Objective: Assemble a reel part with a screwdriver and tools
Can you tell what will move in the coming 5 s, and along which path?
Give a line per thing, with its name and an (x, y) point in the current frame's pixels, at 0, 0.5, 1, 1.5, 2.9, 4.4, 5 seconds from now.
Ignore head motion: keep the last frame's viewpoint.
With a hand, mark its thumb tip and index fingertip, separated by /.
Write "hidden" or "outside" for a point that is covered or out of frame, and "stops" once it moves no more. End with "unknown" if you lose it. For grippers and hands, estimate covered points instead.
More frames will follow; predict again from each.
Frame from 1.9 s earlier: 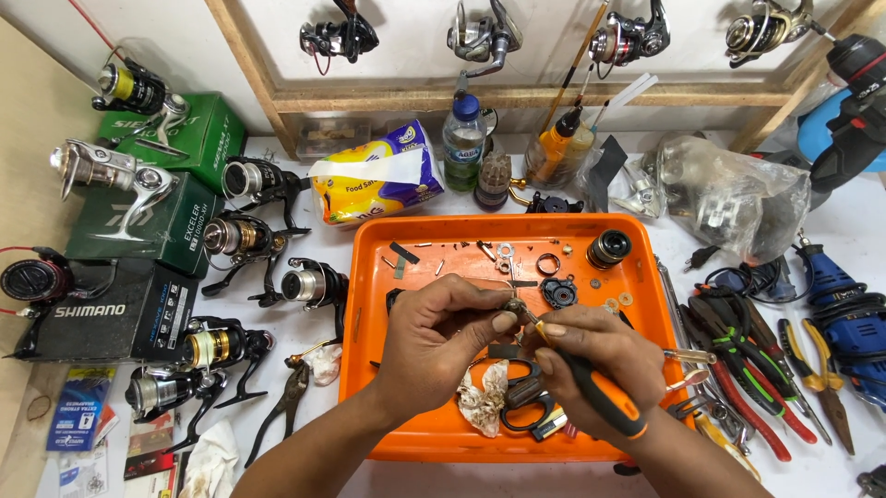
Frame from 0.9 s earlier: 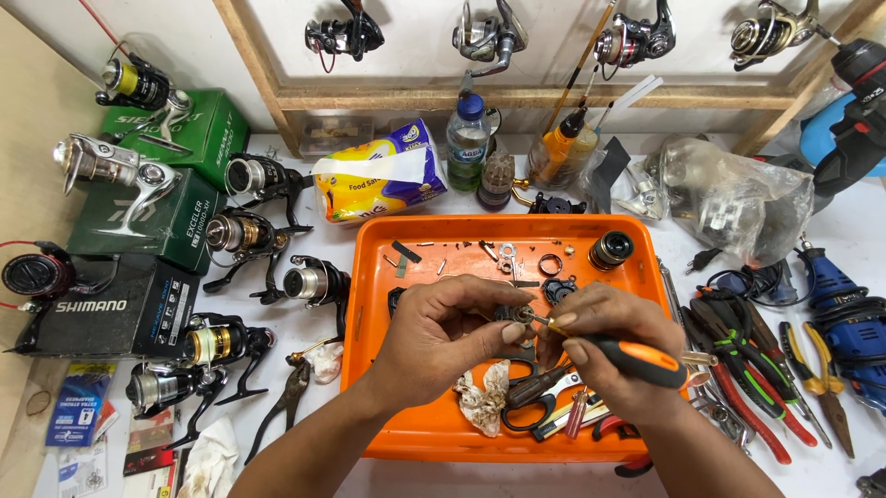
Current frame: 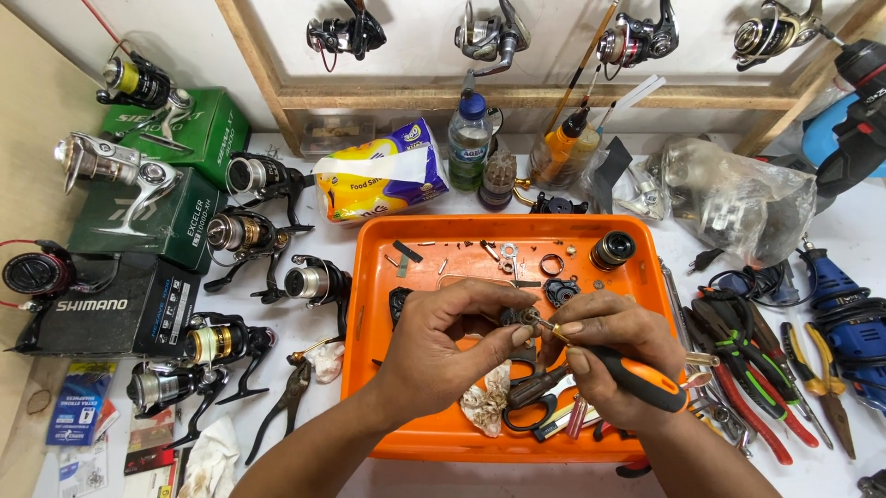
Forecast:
orange and black screwdriver: (609, 364) (616, 340) (616, 341) (618, 348) (616, 360) (646, 363) (629, 368)
small metal reel part with shaft: (522, 318) (523, 320) (518, 328) (524, 323) (527, 332) (535, 335) (528, 331)
left hand: (526, 335)/(530, 302) (527, 334)/(527, 307) (533, 342)/(539, 318) (527, 338)/(528, 309) (529, 347)/(536, 318) (536, 354)/(543, 323) (528, 348)/(536, 317)
right hand: (573, 350)/(568, 335) (583, 330)/(572, 318) (581, 334)/(574, 328) (581, 335)/(579, 331) (577, 349)/(568, 343) (602, 356)/(575, 343) (586, 363)/(570, 343)

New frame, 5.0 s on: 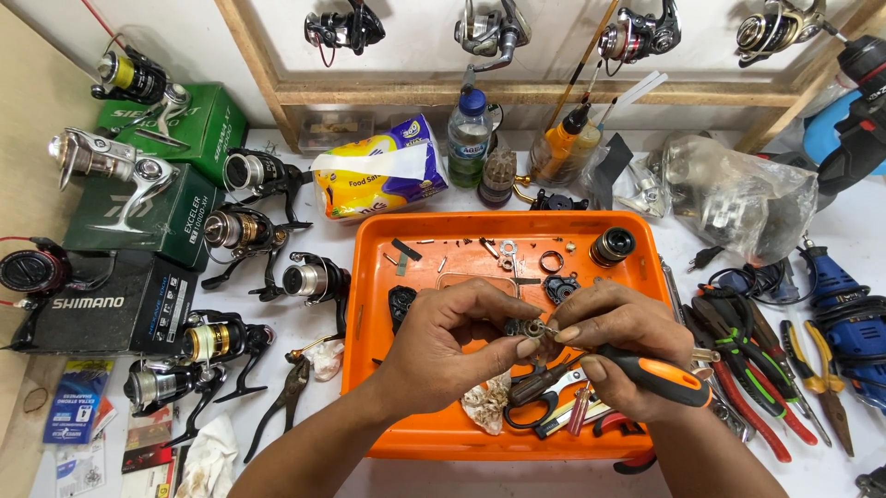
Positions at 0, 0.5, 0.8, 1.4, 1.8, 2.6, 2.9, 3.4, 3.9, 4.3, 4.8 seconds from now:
orange and black screwdriver: (629, 365) (621, 365) (617, 369) (613, 369) (614, 370) (641, 357) (633, 357) (649, 360) (643, 363) (645, 370) (634, 385)
small metal reel part with shaft: (527, 328) (527, 329) (528, 325) (526, 320) (529, 321) (526, 318) (530, 321) (540, 327) stops
left hand: (527, 344)/(535, 313) (530, 347)/(533, 316) (530, 344)/(526, 318) (530, 343)/(529, 312) (534, 344)/(531, 312) (519, 330)/(530, 305) (524, 334)/(540, 304) (532, 341)/(542, 308) (534, 348)/(545, 319) (545, 354)/(546, 323) (542, 352)/(540, 322)
right hand: (585, 360)/(569, 340) (581, 359)/(564, 344) (577, 356)/(562, 345) (573, 358)/(562, 341) (573, 355)/(562, 344) (599, 342)/(588, 329) (584, 344)/(566, 329) (601, 349)/(596, 332) (589, 350)/(586, 339) (591, 351)/(587, 343) (583, 362)/(586, 353)

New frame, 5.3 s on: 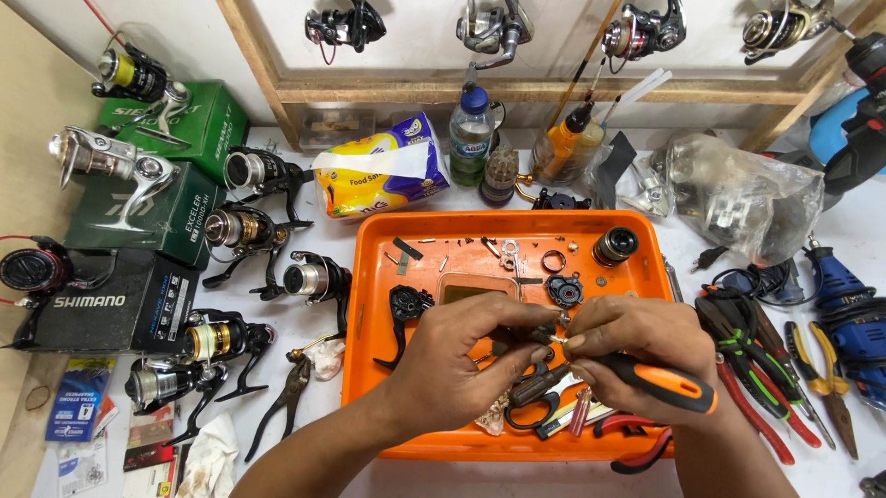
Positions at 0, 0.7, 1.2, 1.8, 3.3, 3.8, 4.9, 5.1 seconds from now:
orange and black screwdriver: (635, 372) (631, 360) (639, 374) (621, 373) (641, 349) (614, 389) (581, 400) (596, 397)
left hand: (538, 347)/(552, 317) (540, 344)/(562, 318) (537, 344)/(559, 325) (536, 345)/(548, 331) (541, 333)/(548, 315) (536, 328)/(533, 313) (538, 330)/(532, 318) (537, 328)/(528, 325)
right hand: (574, 364)/(577, 351) (577, 359)/(574, 344) (578, 372)/(575, 355) (564, 378)/(556, 357) (590, 346)/(582, 330) (562, 361)/(569, 343) (553, 368)/(561, 350) (560, 363)/(567, 351)

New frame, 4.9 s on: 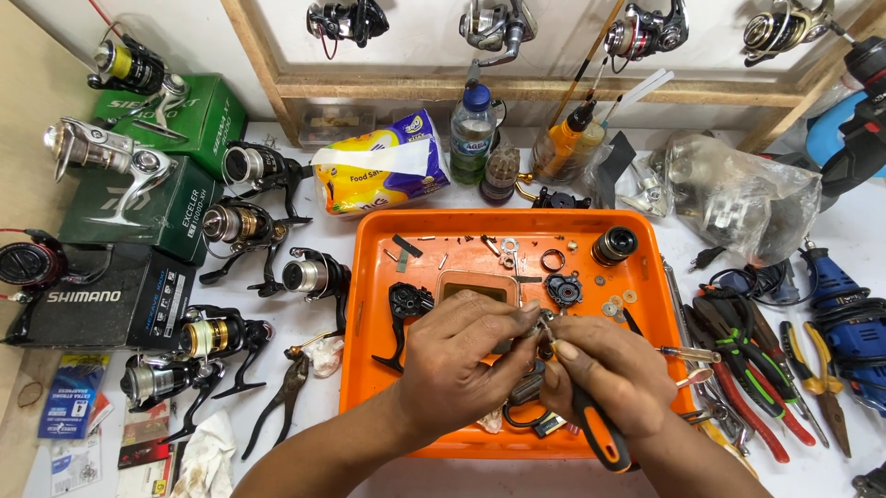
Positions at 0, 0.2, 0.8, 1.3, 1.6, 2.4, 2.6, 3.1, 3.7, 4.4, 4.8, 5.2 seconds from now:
orange and black screwdriver: (583, 398) (597, 396) (615, 365) (631, 342) (633, 351) (635, 338) (642, 350) (649, 352) (647, 347) (621, 325) (626, 326) (626, 338)
small metal reel part with shaft: (541, 320) (541, 318) (538, 313) (551, 331) (552, 331) (556, 334) (549, 338) (530, 325) (533, 328) (529, 334) (535, 340) (538, 343)
left hand: (540, 328)/(534, 316) (539, 326)/(530, 324) (536, 322)/(529, 312) (546, 337)/(546, 327) (546, 340)/(547, 329) (550, 340)/(554, 323) (547, 341)/(556, 321) (534, 336)/(540, 317) (523, 330)/(531, 315) (517, 331)/(512, 320) (524, 338)/(517, 326) (527, 345)/(519, 331)
right hand: (555, 367)/(563, 348) (562, 362)/(569, 350) (576, 342)/(579, 340) (595, 333)/(589, 330) (591, 335)/(594, 341) (595, 329)/(592, 329) (602, 349)/(598, 337) (605, 356)/(591, 321) (598, 345)/(577, 324) (585, 328)/(555, 321) (592, 332)/(561, 327) (582, 342)/(555, 342)

